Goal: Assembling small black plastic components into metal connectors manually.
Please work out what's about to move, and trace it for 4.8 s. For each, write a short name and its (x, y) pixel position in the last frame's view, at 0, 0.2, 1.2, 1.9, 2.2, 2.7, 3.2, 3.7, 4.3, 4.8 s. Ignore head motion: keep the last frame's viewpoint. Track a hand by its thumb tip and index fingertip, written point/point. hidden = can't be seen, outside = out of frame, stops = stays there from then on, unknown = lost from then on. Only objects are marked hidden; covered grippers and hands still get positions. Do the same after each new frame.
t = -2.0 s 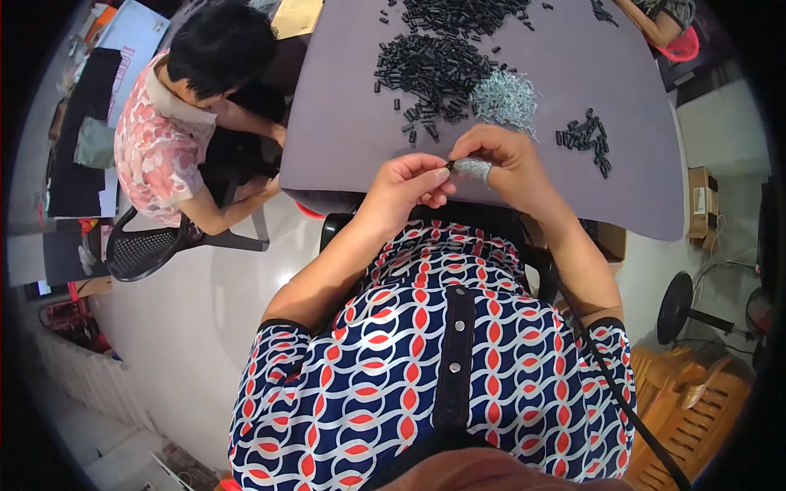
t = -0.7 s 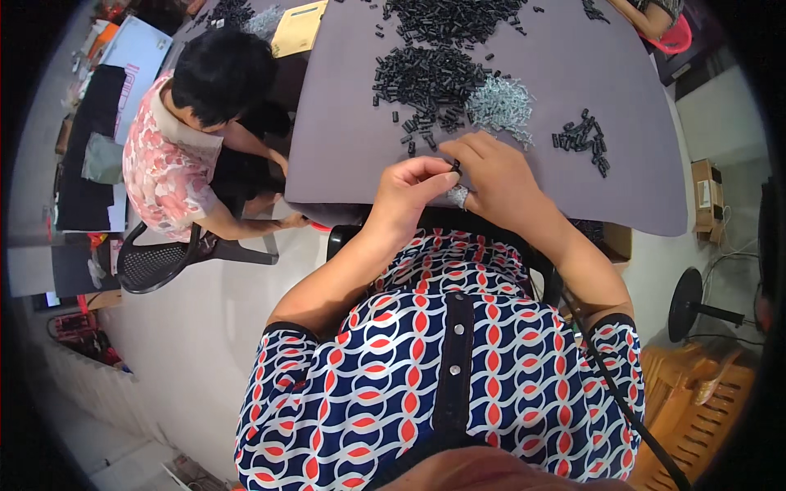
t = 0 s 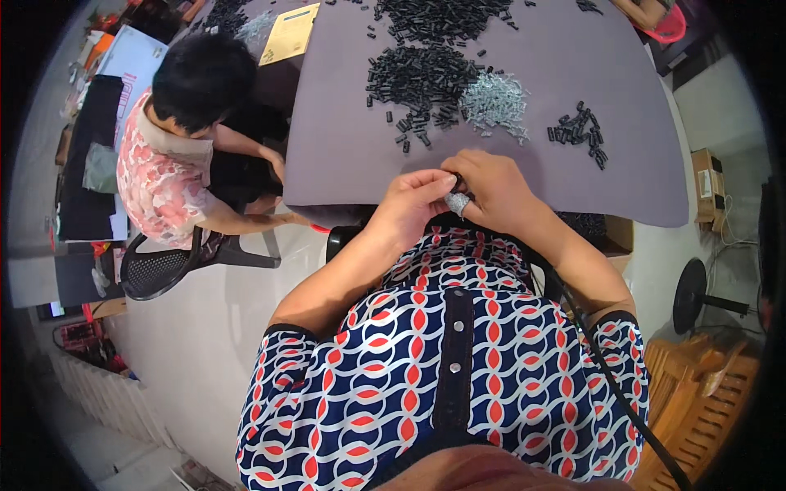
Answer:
small black plastic sleeve: (425, 140) (425, 140) (425, 140) (429, 133) (428, 132) (427, 144) (435, 147) (447, 143) (449, 166) (425, 153)
left hand: (445, 175)/(458, 178) (452, 174)/(465, 180) (418, 145)/(420, 131) (426, 137)/(430, 127) (424, 140)/(422, 134) (429, 151)/(434, 146) (437, 156)/(440, 148) (448, 144)/(453, 137) (454, 176)/(456, 173) (425, 158)/(428, 156)
right hand: (458, 195)/(448, 169) (456, 194)/(453, 173) (504, 160)/(486, 137) (500, 154)/(488, 129) (503, 142)/(496, 128) (526, 144)/(515, 128) (515, 145)/(507, 131) (473, 160)/(466, 150) (471, 171)/(461, 161) (450, 136)/(428, 120)

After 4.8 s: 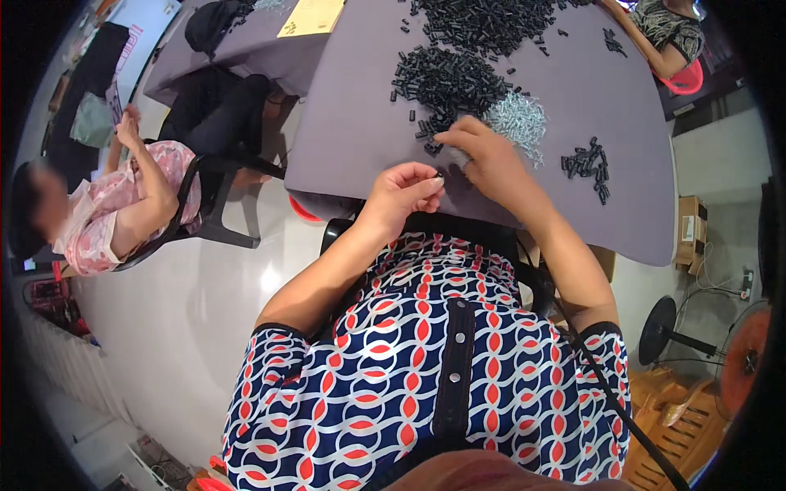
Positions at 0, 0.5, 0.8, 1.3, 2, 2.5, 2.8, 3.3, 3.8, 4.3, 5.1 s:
small black plastic sleeve: (440, 177) (434, 170) (451, 179) (455, 180) (467, 168) (466, 161) (464, 160) (462, 170) (473, 188) hidden hidden
left hand: (435, 180)/(437, 177) (429, 177)/(429, 173) (448, 186)/(448, 181) (448, 184)/(452, 181) (459, 168)/(464, 164) (459, 171)/(462, 164) (461, 170)/(464, 159) (456, 167)/(470, 169) (466, 190)/(473, 190) (422, 153)/(423, 143) (420, 152)/(419, 143)
right hand: (464, 158)/(444, 137) (466, 160)/(451, 140) (472, 170)/(467, 162) (470, 179)/(462, 172) (503, 167)/(487, 157) (491, 186)/(479, 126) (471, 176)/(464, 137) (463, 187)/(460, 157) (469, 200)/(472, 172) (520, 172)/(524, 145) (516, 187)/(515, 159)

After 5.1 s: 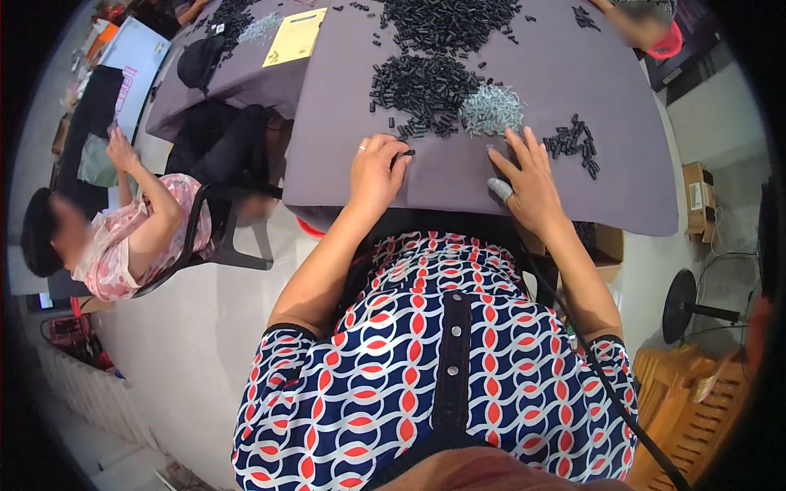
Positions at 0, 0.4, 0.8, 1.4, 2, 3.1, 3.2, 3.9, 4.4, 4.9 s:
small black plastic sleeve: (408, 152) (409, 153) (408, 153) (409, 153) (409, 153) (458, 128) (459, 128) (469, 138) (467, 146) (465, 154)
right hand: (502, 178)/(497, 151) (487, 166)/(488, 139) (499, 198)/(500, 163) (499, 195)/(500, 166) (507, 165)/(501, 153) (492, 147)/(492, 126) (492, 146)/(491, 127) (493, 144)/(490, 136) (495, 144)/(492, 137) (493, 148)/(491, 144)

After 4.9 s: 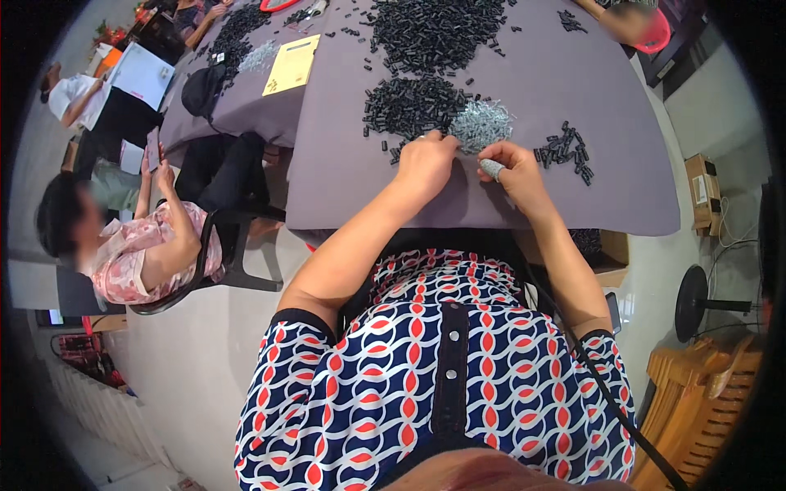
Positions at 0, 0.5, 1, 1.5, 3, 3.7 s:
small black plastic sleeve: (451, 165) (447, 172) (449, 182) (444, 176) (411, 195) (394, 189)
small silver metal connector: (474, 158) (456, 175) (453, 184) (450, 177) hidden hidden
left hand: (448, 154)/(445, 148) (438, 177)/(441, 166) (442, 191)/(445, 173) (433, 172)/(440, 166) (403, 196)/(410, 197) (387, 185)/(399, 195)
right hand: (483, 162)/(481, 158) (466, 181)/(461, 170) (459, 189)/(455, 178) (464, 186)/(458, 174) (447, 160)/(434, 151) (440, 161)/(428, 147)

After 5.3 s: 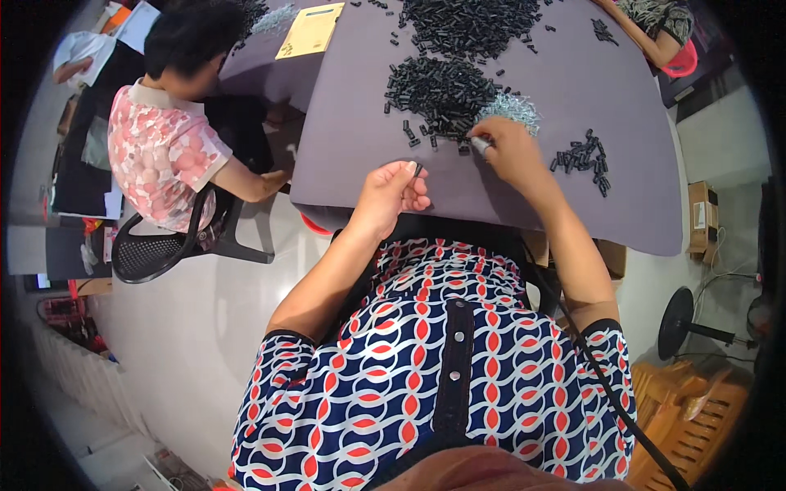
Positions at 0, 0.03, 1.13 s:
small black plastic sleeve: (418, 168) (418, 168) (459, 157)
left hand: (411, 162)/(423, 174) (411, 162)/(423, 174) (451, 157)/(460, 166)
right hand: (482, 143)/(474, 131) (481, 145)/(473, 135) (469, 158)/(462, 150)

